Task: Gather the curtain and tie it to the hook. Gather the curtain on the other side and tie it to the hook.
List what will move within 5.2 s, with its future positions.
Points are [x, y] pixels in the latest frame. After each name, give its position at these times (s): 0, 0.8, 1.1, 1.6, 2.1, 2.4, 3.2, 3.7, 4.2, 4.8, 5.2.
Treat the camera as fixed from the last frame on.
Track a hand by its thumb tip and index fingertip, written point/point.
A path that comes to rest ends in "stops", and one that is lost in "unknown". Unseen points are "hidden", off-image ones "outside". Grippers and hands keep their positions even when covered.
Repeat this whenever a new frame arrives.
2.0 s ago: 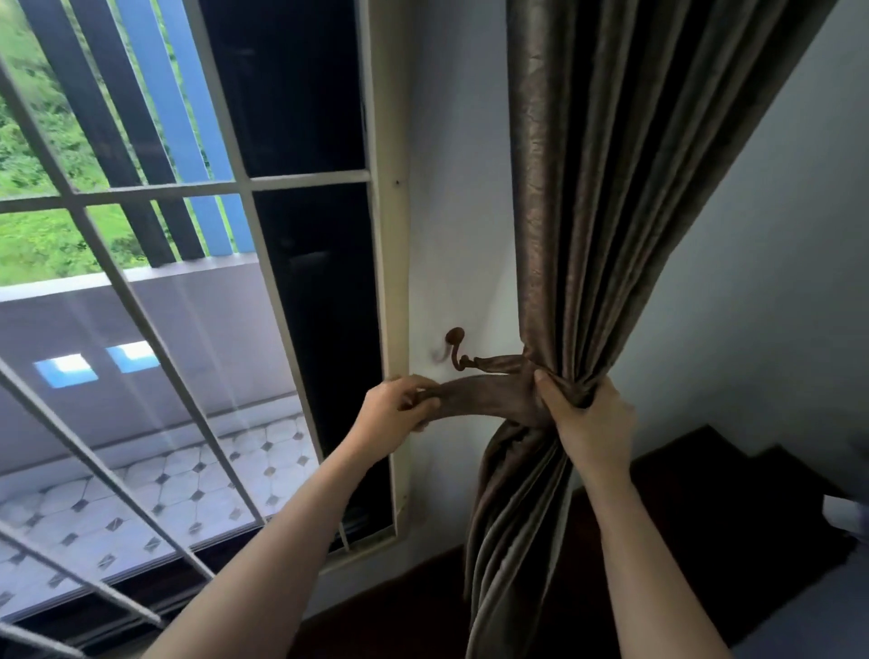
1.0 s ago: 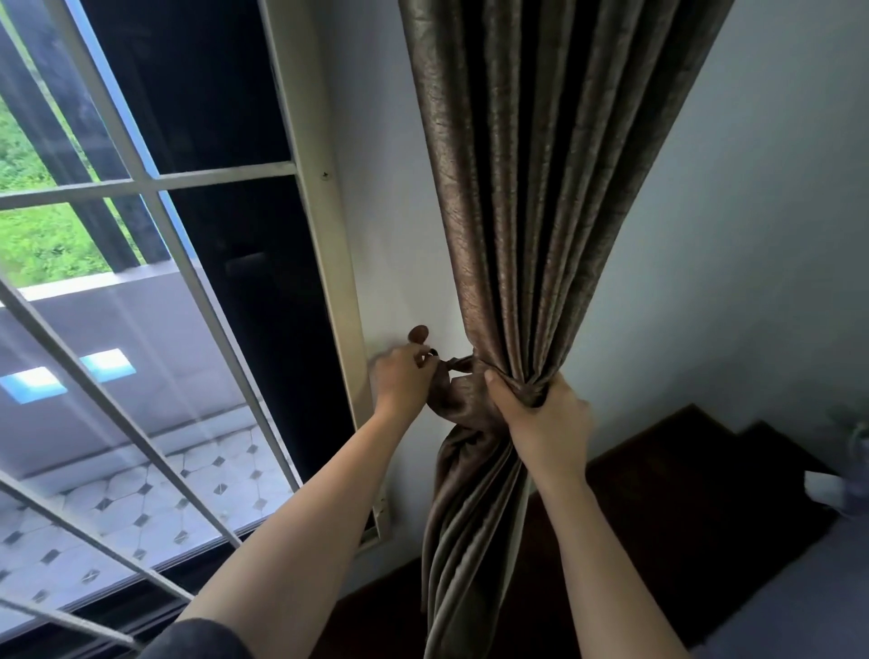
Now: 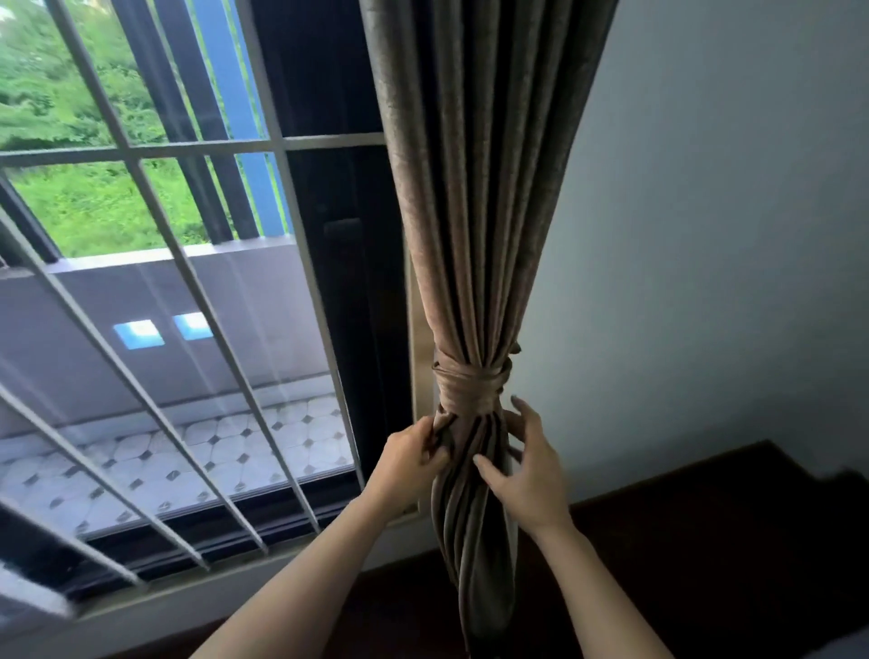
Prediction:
brown pleated curtain: [475, 292] [461, 300] [463, 300] [456, 296] [462, 301] [461, 299] [458, 292] hidden hidden hidden hidden
left hand: [440, 449]/[441, 446] [415, 453]/[413, 451] [446, 463]/[433, 459] [422, 467]/[419, 459] [418, 476]/[420, 469] [426, 487]/[429, 466] [341, 446]/[340, 439] outside outside unknown
right hand: [469, 454]/[499, 404] [476, 453]/[484, 452] [468, 448]/[490, 442] [475, 435]/[484, 437] [455, 443]/[463, 445] [450, 445]/[458, 447] [378, 453]/[394, 471] outside outside unknown

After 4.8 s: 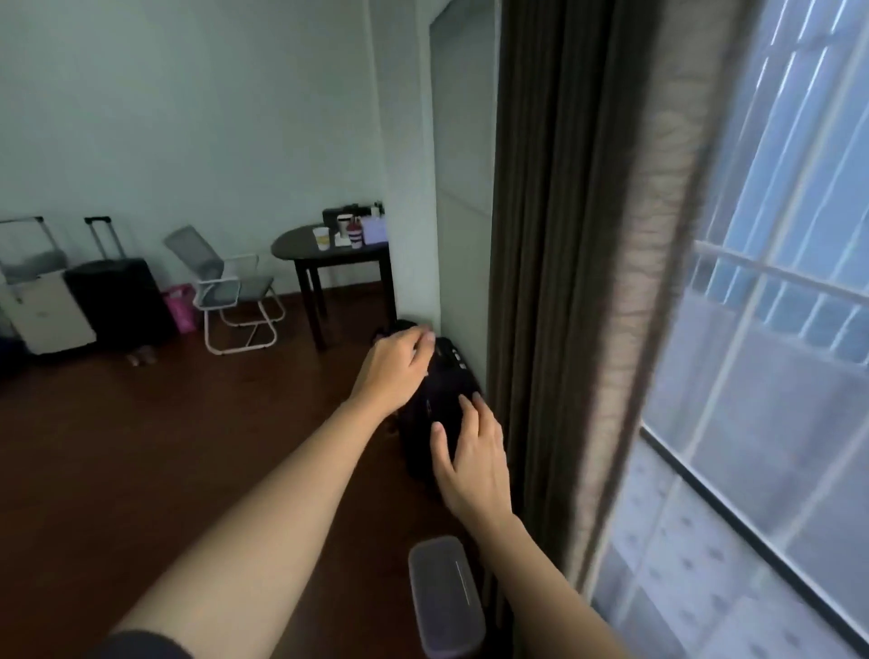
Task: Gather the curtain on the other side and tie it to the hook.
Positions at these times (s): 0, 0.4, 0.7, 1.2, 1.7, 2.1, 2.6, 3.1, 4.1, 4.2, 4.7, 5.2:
brown pleated curtain: [577, 299] [577, 299] [583, 257] [600, 295] [596, 321] [594, 326] [593, 326] [596, 334] [576, 330] [583, 336] [580, 337] [595, 341]
left hand: [434, 326]/[433, 322] [484, 244]/[473, 224] [512, 228]/[507, 221] [514, 235]/[529, 219] [500, 250]/[529, 229] [501, 253]/[531, 222] [491, 254]/[522, 228] [491, 267]/[507, 256] [488, 262]/[519, 235] [491, 262]/[520, 239] [503, 270]/[528, 246] [497, 266]/[513, 264]
right hand: [439, 414]/[464, 384] [453, 302]/[483, 285] [475, 300]/[492, 281] [505, 295]/[526, 277] [479, 341]/[503, 326] [469, 353]/[499, 336] [501, 335]/[517, 325] [482, 354]/[502, 343] [480, 338]/[494, 321] [477, 354]/[494, 342] [463, 357]/[465, 347] [528, 342]/[543, 342]

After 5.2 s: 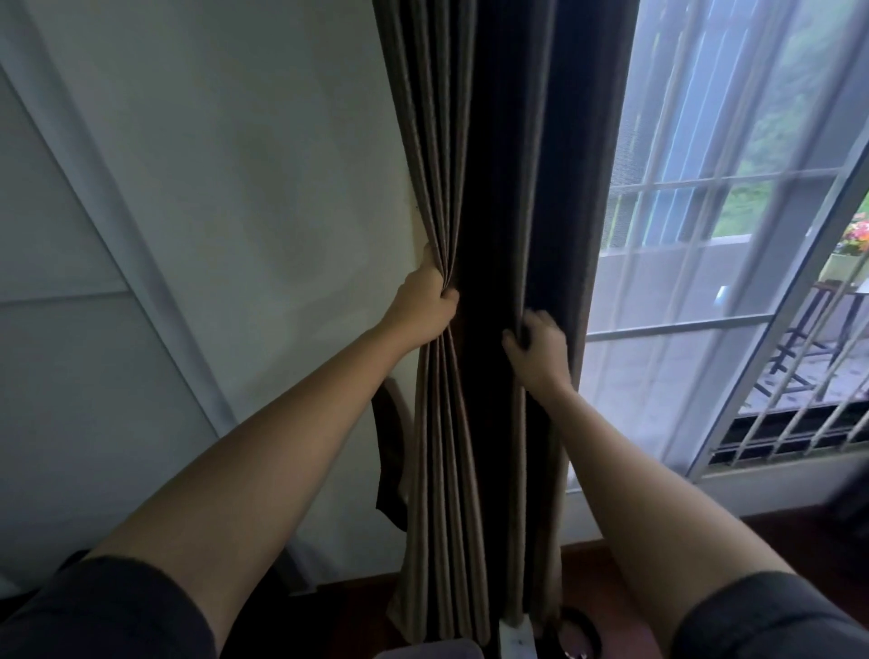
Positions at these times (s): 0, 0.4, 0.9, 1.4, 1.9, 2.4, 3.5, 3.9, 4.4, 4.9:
brown pleated curtain: [500, 306] [513, 301] [507, 298] [488, 293] [472, 295] [466, 291] [454, 283] [476, 279] [475, 281] [461, 283]
left hand: [447, 290]/[431, 283] [460, 287]/[448, 284] [464, 288]/[454, 301] [466, 287]/[461, 299] [479, 282]/[476, 290] [461, 288]/[460, 278] [432, 286]/[448, 282] [462, 284]/[451, 247] [479, 293]/[463, 247] [446, 262]/[463, 268]
right hand: [508, 337]/[513, 328] [468, 389]/[460, 358] [533, 315]/[563, 287] [511, 384]/[496, 368] [475, 403]/[460, 383] [478, 349]/[481, 340] [462, 342]/[464, 329] [460, 369]/[452, 360] [426, 368]/[448, 351] [454, 367]/[454, 368]

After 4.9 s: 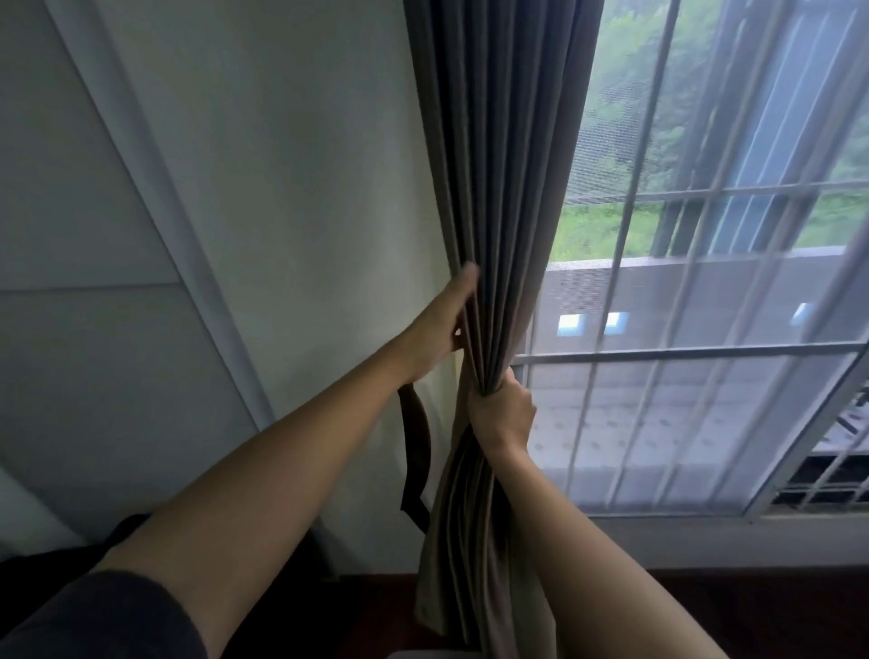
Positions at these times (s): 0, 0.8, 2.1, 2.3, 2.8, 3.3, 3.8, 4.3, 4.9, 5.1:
brown pleated curtain: [496, 292] [497, 297] [504, 302] [501, 301] [500, 320] [493, 318] [495, 318] [488, 320] stops
brown fabric tieback: [417, 451] [417, 451] [390, 435] [367, 451] [449, 443] [496, 448] [507, 435] [492, 430] [485, 423] [484, 419]
left hand: [478, 271]/[498, 276] [472, 340]/[480, 342] [388, 440]/[387, 444] [370, 457]/[372, 470] [476, 450]/[471, 457] [538, 464]/[530, 476] [523, 456]/[528, 446] [515, 435]/[478, 422] [508, 439]/[490, 433] [508, 434]/[492, 435]
right hand: [484, 379]/[483, 380] [481, 388]/[490, 370] [483, 362]/[489, 361] [481, 364]/[485, 360] [482, 377]/[486, 360] [477, 371]/[482, 361] [479, 372]/[485, 360] [469, 375]/[475, 365] [461, 375]/[470, 371] [461, 386]/[465, 375]

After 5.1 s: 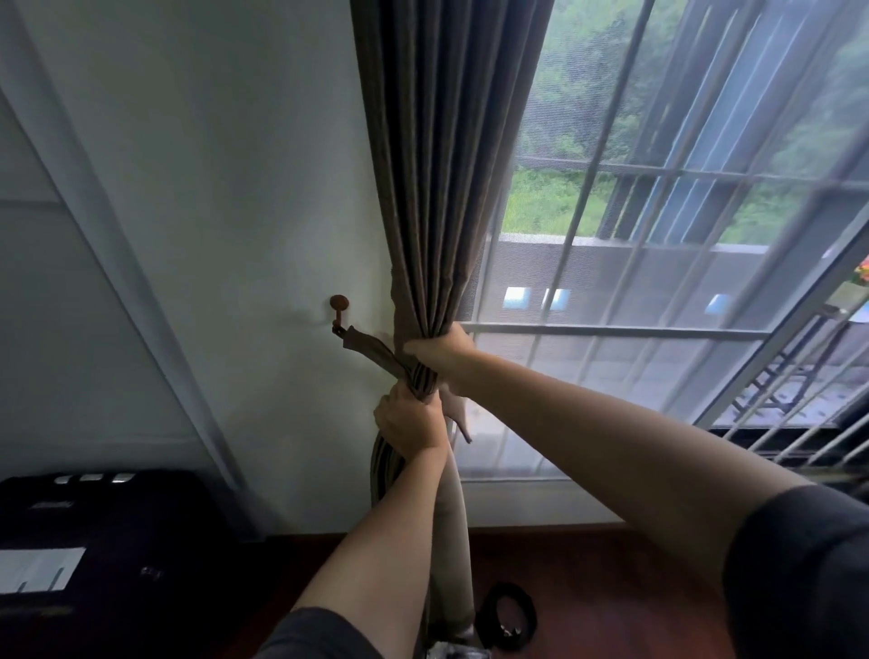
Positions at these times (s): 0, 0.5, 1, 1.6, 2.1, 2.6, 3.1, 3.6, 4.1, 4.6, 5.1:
brown pleated curtain: [430, 279] [419, 288] [414, 288] [425, 295] [437, 297] [442, 307] [442, 306] [447, 308] [436, 310] [428, 306] [410, 316]
brown fabric tieback: [424, 387] [384, 359] [390, 370] [397, 382] [406, 399] [417, 409] [420, 410] [420, 407] [411, 406] [404, 414] [390, 426]
left hand: [447, 403]/[431, 404] [422, 374]/[410, 384] [424, 374]/[398, 385] [420, 394]/[409, 385] [391, 414]/[393, 405] [398, 432]/[402, 431] [392, 428]/[391, 435] [380, 397]/[381, 401] [350, 395]/[340, 405] [382, 427]/[360, 431] [395, 421]/[390, 429]
right hand: [401, 351]/[407, 339] [447, 427]/[428, 391] [393, 443]/[406, 390] [378, 406]/[400, 391] [412, 404]/[420, 399] [410, 415]/[422, 409] [405, 415]/[421, 404] [413, 410]/[432, 391] [412, 432]/[420, 417] [400, 451]/[415, 424] [366, 483]/[399, 411]

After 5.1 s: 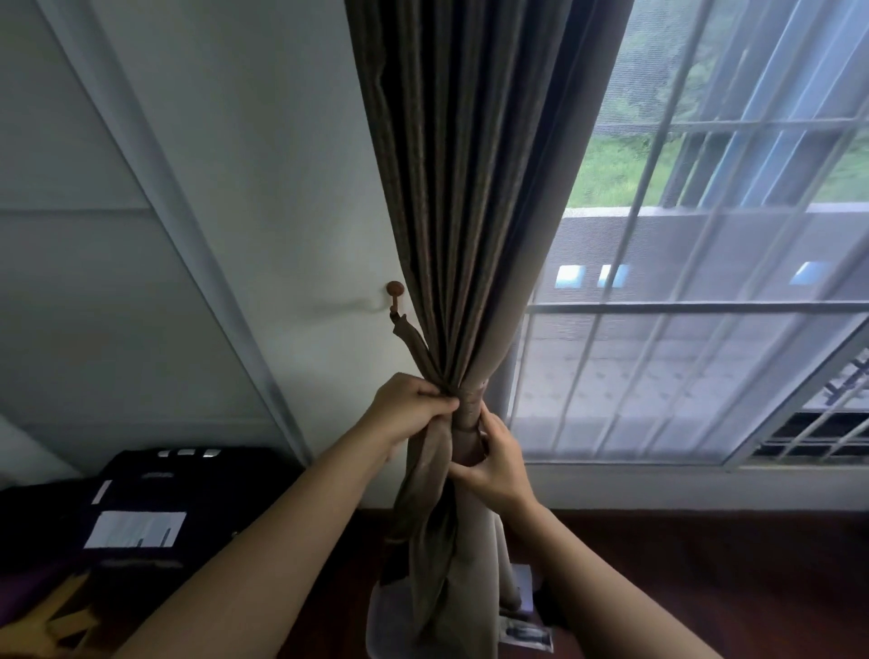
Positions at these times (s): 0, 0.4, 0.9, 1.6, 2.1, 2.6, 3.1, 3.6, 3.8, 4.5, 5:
brown pleated curtain: [468, 299] [467, 296] [465, 289] [382, 274] [323, 253] [321, 258] [329, 259] [349, 260] [377, 270] [442, 283] [439, 288]
brown fabric tieback: [452, 408] [470, 414] [476, 402] [412, 391] [364, 359] [361, 333] [365, 334] [375, 345] [377, 368] [432, 357] [432, 357]
left hand: [457, 403]/[453, 410] [456, 405]/[457, 415] [478, 401]/[454, 404] [404, 377]/[374, 362] [340, 353]/[311, 342] [340, 335]/[311, 334] [343, 329]/[314, 329] [368, 337]/[333, 336] [400, 361]/[362, 351] [417, 408]/[407, 389] [420, 435]/[413, 425]
right hand: [431, 461]/[460, 393] [491, 439]/[465, 409] [514, 377]/[457, 419] [418, 427]/[400, 413] [403, 344]/[413, 338] [392, 307]/[394, 300] [395, 310]/[392, 301] [398, 344]/[394, 322] [406, 370]/[396, 369] [461, 402]/[462, 397] [438, 408]/[447, 414]

